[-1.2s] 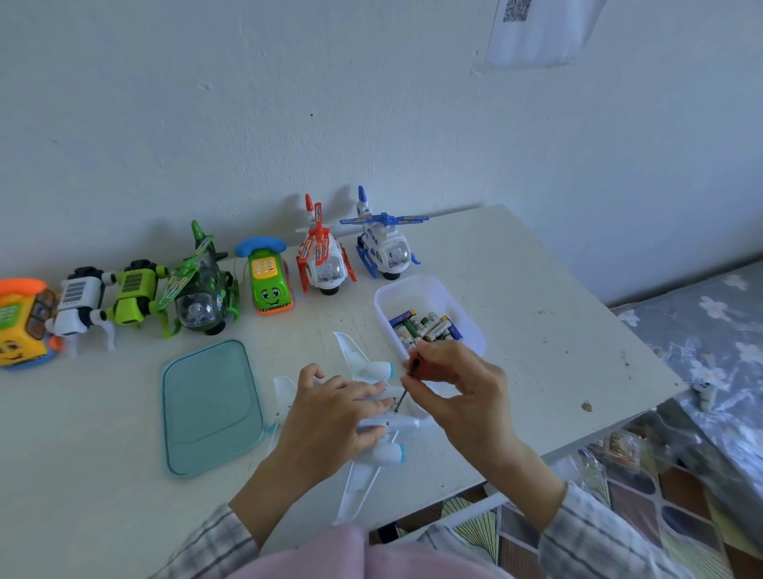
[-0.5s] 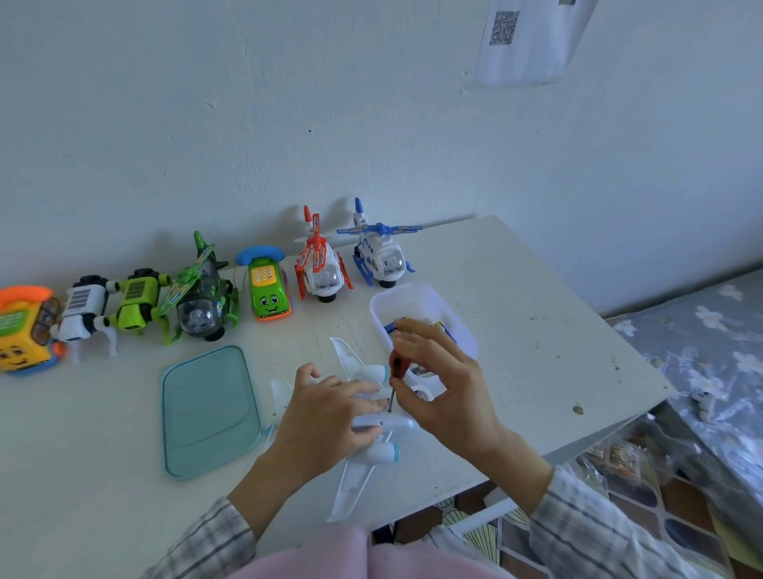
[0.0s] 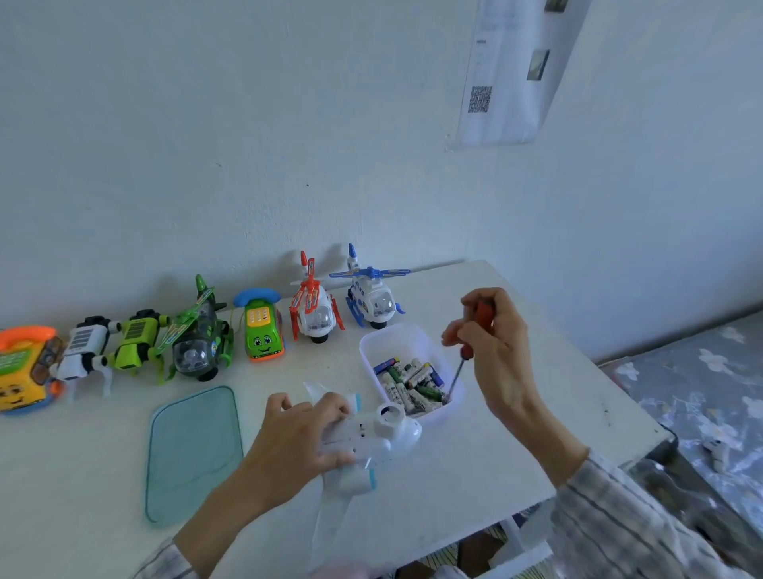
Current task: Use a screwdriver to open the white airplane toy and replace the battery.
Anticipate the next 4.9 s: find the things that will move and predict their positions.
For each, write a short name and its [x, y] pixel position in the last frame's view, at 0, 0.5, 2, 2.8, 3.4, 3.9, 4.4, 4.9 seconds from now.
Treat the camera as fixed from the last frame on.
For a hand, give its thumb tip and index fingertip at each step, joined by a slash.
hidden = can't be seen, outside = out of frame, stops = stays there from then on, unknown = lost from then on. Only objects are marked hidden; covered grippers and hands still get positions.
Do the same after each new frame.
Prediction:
white toy airplane: [355, 442] [418, 304] [448, 275] stops
red-handled screwdriver: [467, 350] [599, 237] [494, 312] [370, 352] [370, 352] [370, 352] hidden hidden
clear plastic box of batteries: [409, 376] [409, 376] [409, 376] [409, 376] [358, 382] [312, 377] [331, 400] [331, 400]
teal plastic lid: [193, 454] [193, 454] [193, 454] [193, 454] [196, 435] [175, 432] [279, 353] [326, 380]
left hand: [364, 456]/[346, 419] [430, 273]/[410, 265] [351, 375]/[343, 354] [342, 392]/[338, 371] [256, 428]/[190, 405] [213, 446]/[154, 413] [263, 330]/[301, 343] [274, 401]/[274, 389]
right hand: [458, 329]/[459, 305] [479, 322]/[449, 256] [456, 289]/[459, 287] [415, 335]/[416, 322] [365, 400]/[390, 374] [293, 405]/[282, 398] [321, 300]/[314, 302] [363, 333]/[372, 345]

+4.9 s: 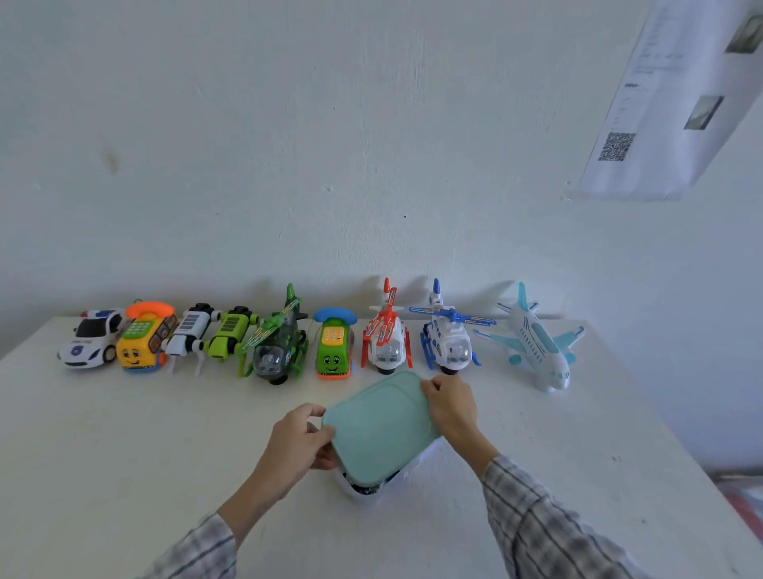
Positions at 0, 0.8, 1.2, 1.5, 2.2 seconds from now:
clear plastic box of batteries: [384, 475] [359, 461] [353, 462] stops
teal plastic lid: [381, 427] [356, 425] stops
left hand: [327, 434]/[330, 421] [294, 392]/[299, 408] [301, 383]/[307, 409] [320, 393]/[307, 383] [348, 415]/[342, 373]
right hand: [429, 383]/[436, 400] [404, 397]/[409, 419] [404, 382]/[402, 417] [396, 380]/[404, 385] [361, 412]/[377, 381]

